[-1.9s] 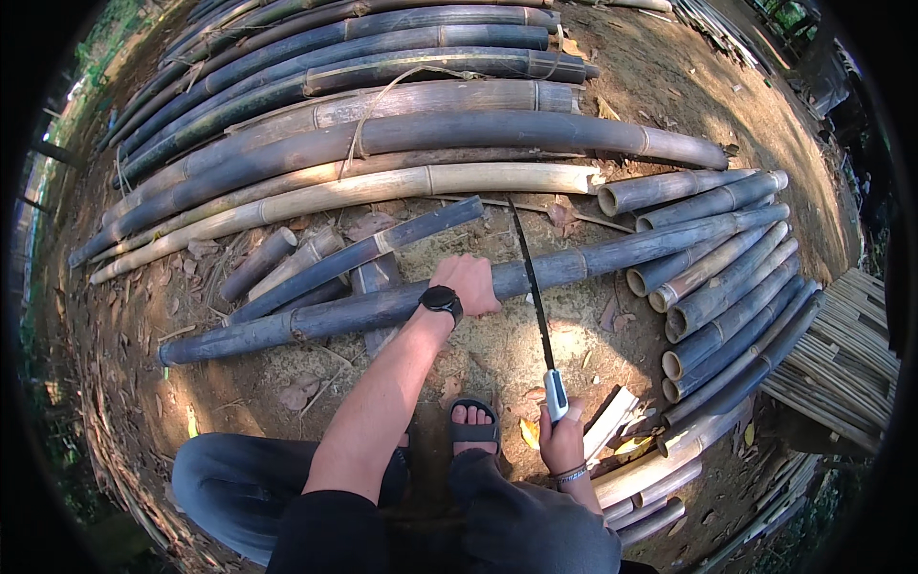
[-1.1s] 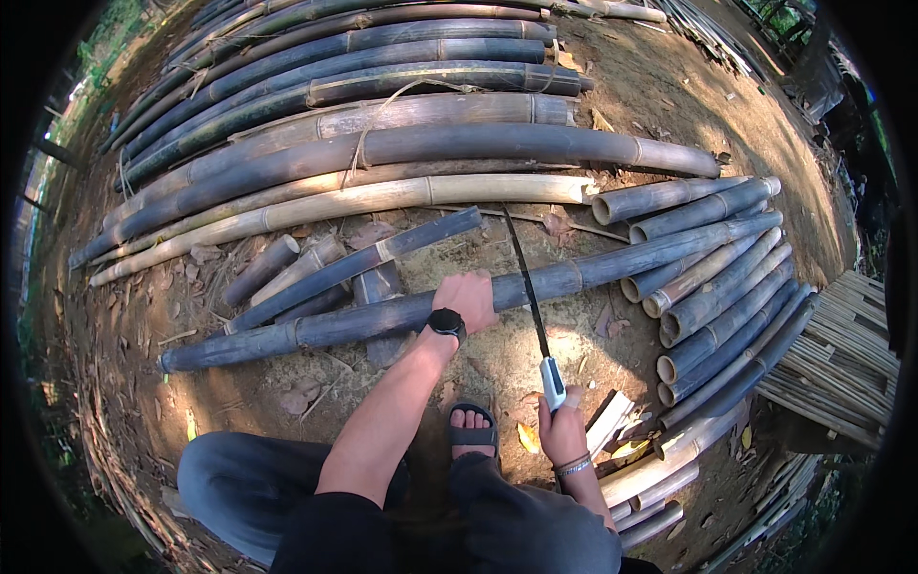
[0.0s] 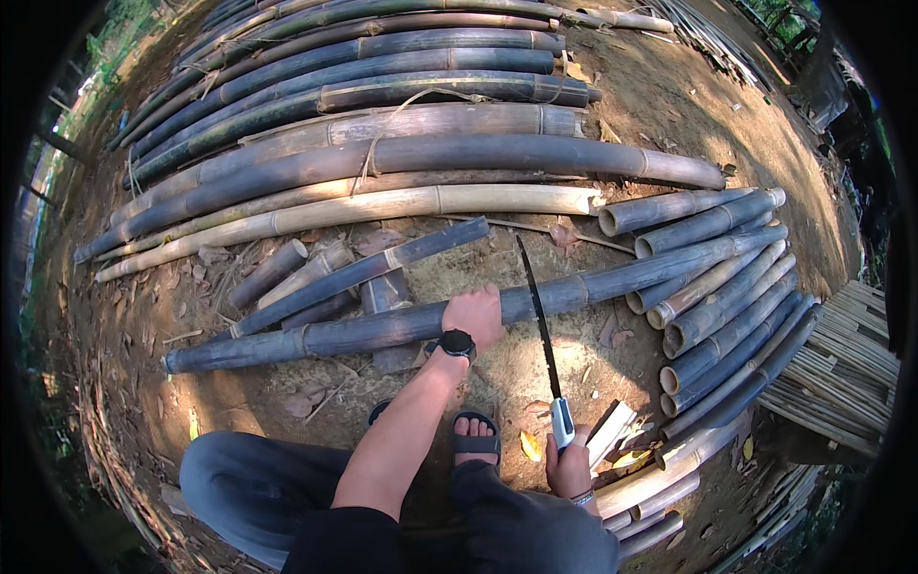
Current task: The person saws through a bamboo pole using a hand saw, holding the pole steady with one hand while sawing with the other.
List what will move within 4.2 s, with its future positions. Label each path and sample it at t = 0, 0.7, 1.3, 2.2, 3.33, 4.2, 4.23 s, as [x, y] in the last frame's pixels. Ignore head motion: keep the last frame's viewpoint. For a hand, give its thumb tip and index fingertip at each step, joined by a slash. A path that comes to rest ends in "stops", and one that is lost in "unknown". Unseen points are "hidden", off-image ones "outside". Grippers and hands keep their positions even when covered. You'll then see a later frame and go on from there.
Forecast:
hand saw with white and black handle: [551, 364] [548, 367] [542, 325] [546, 346] [546, 358] [553, 374] [549, 357]
right hand: [548, 424]/[569, 415] [543, 428]/[565, 420] [542, 401]/[565, 394] [546, 414]/[568, 405] [550, 429]/[570, 420] [554, 434]/[574, 425] [551, 421]/[570, 414]

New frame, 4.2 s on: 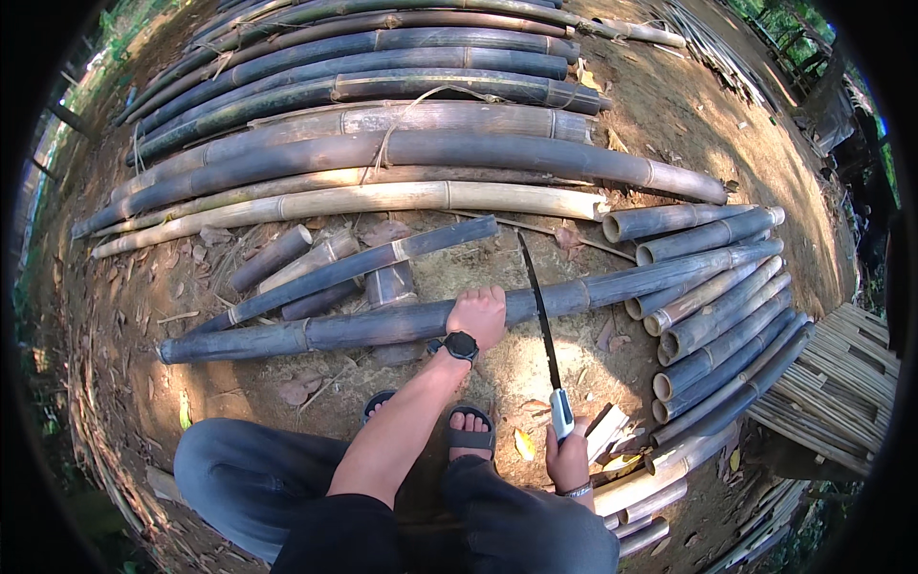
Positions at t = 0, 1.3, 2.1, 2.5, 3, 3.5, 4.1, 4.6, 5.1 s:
hand saw with white and black handle: [551, 357] [531, 319] [525, 350] [528, 366] [528, 359] [525, 315] [536, 352] [535, 329] [546, 380]
left hand: [496, 317]/[491, 301] [496, 326]/[479, 300] [491, 325]/[472, 298] [487, 326]/[469, 299] [493, 325]/[476, 300] [491, 325]/[473, 302] [496, 328]/[478, 303] stops
right hand: [549, 421]/[568, 415] [534, 398]/[554, 397] [526, 422]/[546, 418] [528, 432]/[551, 426] [531, 421]/[549, 419] [528, 397]/[547, 397] [534, 413]/[557, 408] [534, 406]/[555, 403] [542, 434]/[562, 430]

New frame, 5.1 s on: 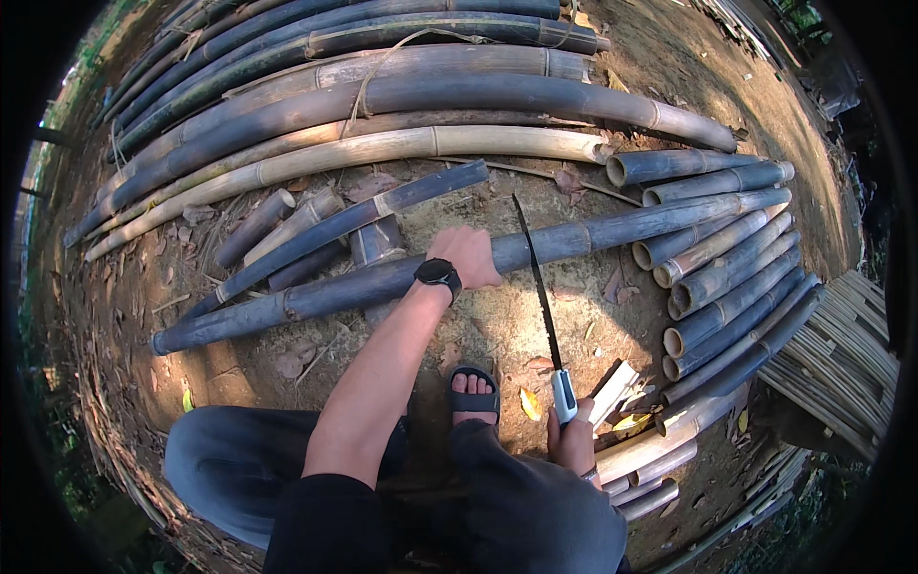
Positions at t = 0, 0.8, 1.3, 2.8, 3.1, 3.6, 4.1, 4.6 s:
hand saw with white and black handle: [551, 334] [549, 287] [547, 314] [552, 347] [557, 359] [544, 363] [522, 315] [524, 313]
right hand: [549, 393]/[570, 388] [552, 361]/[575, 356] [555, 387]/[575, 382] [549, 406]/[573, 400] [551, 425]/[576, 418] [544, 449]/[564, 429] [536, 423]/[559, 403] [531, 414]/[553, 399]

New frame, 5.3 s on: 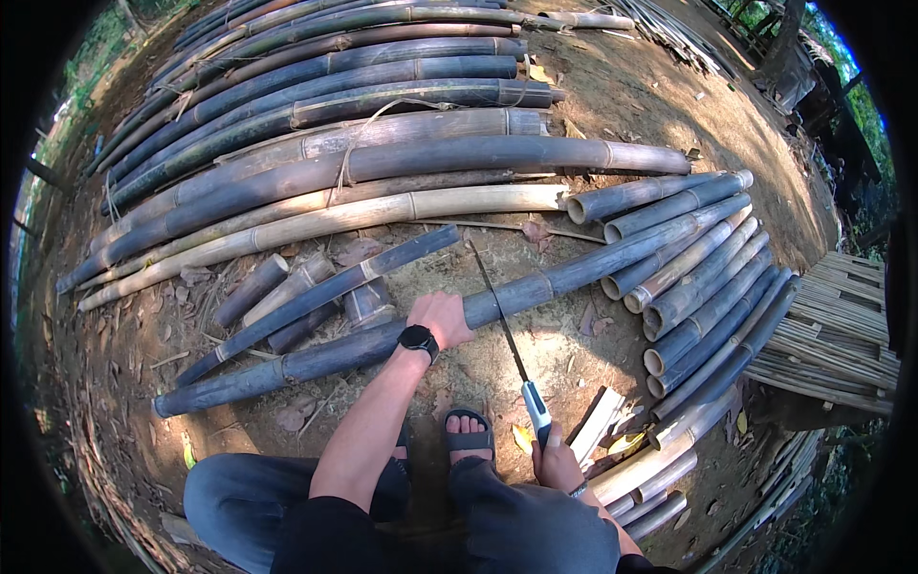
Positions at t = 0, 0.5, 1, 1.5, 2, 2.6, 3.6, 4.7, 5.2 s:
hand saw with white and black handle: [516, 354] [518, 351] [530, 389] [523, 386] [517, 382] [518, 367] [518, 375] [519, 376] [510, 336]
right hand: [530, 441]/[549, 423] [535, 444]/[554, 425] [547, 476]/[563, 458] [539, 477]/[561, 453] [532, 467]/[554, 443] [531, 447]/[552, 426] [529, 459]/[550, 439] [531, 453]/[551, 439] [527, 427]/[546, 412]

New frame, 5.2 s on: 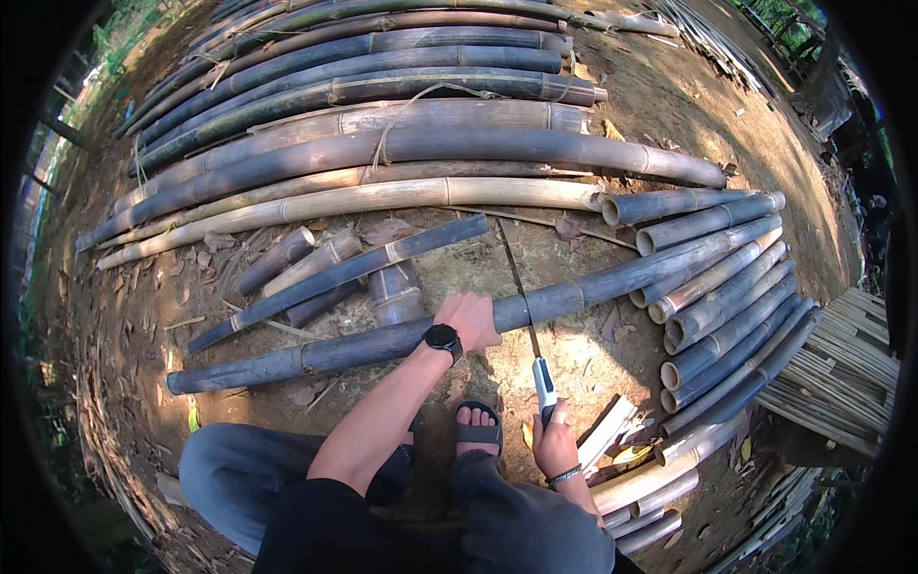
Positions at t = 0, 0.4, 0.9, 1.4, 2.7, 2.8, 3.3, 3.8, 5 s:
hand saw with white and black handle: [532, 333] [541, 360] [532, 324] [535, 366] [542, 322] [543, 317] [537, 323] [547, 331] [544, 334]
long blue-grey bamboo pole: [502, 314] [504, 316] [507, 321] [496, 295] [525, 308] [527, 304] [514, 312] [521, 319] [507, 303]
left hand: [489, 336]/[476, 321] [490, 336]/[476, 321] [492, 343]/[479, 325] [483, 324]/[470, 303] [504, 327]/[491, 303] [506, 324]/[492, 300] [495, 330]/[484, 305] [501, 336]/[492, 314] [493, 326]/[480, 301]
right hand: [537, 427]/[558, 414] [544, 433]/[565, 417] [539, 409]/[559, 395] [543, 460]/[567, 441] [542, 405]/[558, 396] [545, 399]/[559, 394] [538, 400]/[556, 393] [546, 409]/[565, 396] [550, 431]/[570, 416]

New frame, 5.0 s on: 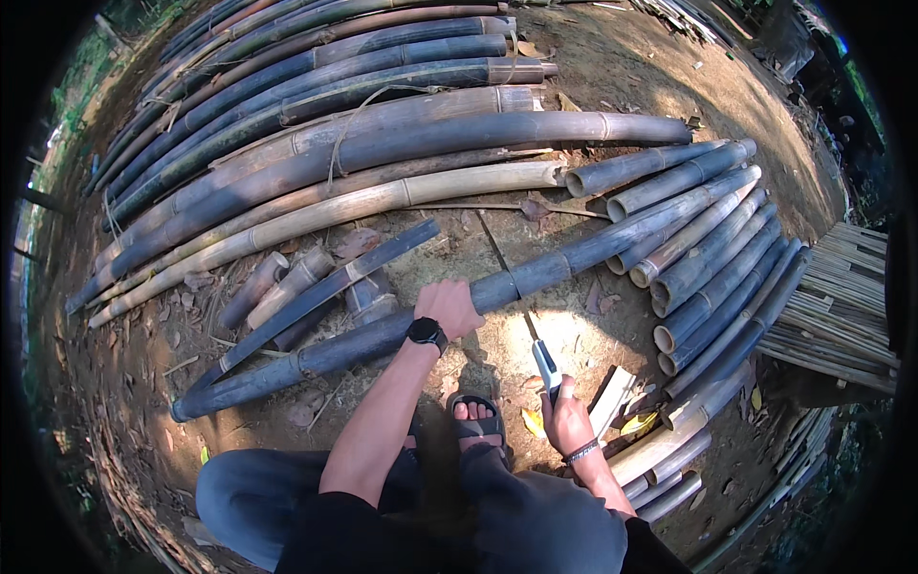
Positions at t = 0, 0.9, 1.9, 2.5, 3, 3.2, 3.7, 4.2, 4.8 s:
hand saw with white and black handle: [528, 319] [524, 300] [524, 313] [508, 358] [506, 325] [508, 344] [513, 368] [502, 313] [504, 318]
left hand: [476, 319]/[459, 296] [481, 326]/[465, 305] [474, 319]/[456, 297] [468, 327]/[449, 295] [463, 325]/[440, 300] [462, 322]/[442, 290] [461, 327]/[438, 297] [470, 326]/[448, 297] [470, 326]/[447, 297]
right hand: [549, 414]/[568, 397] [541, 378]/[562, 361] [544, 388]/[561, 374] [542, 433]/[553, 419] [536, 409]/[544, 388] [534, 417]/[544, 398] [548, 445]/[557, 427] [529, 401]/[540, 388] [529, 398]/[540, 379]

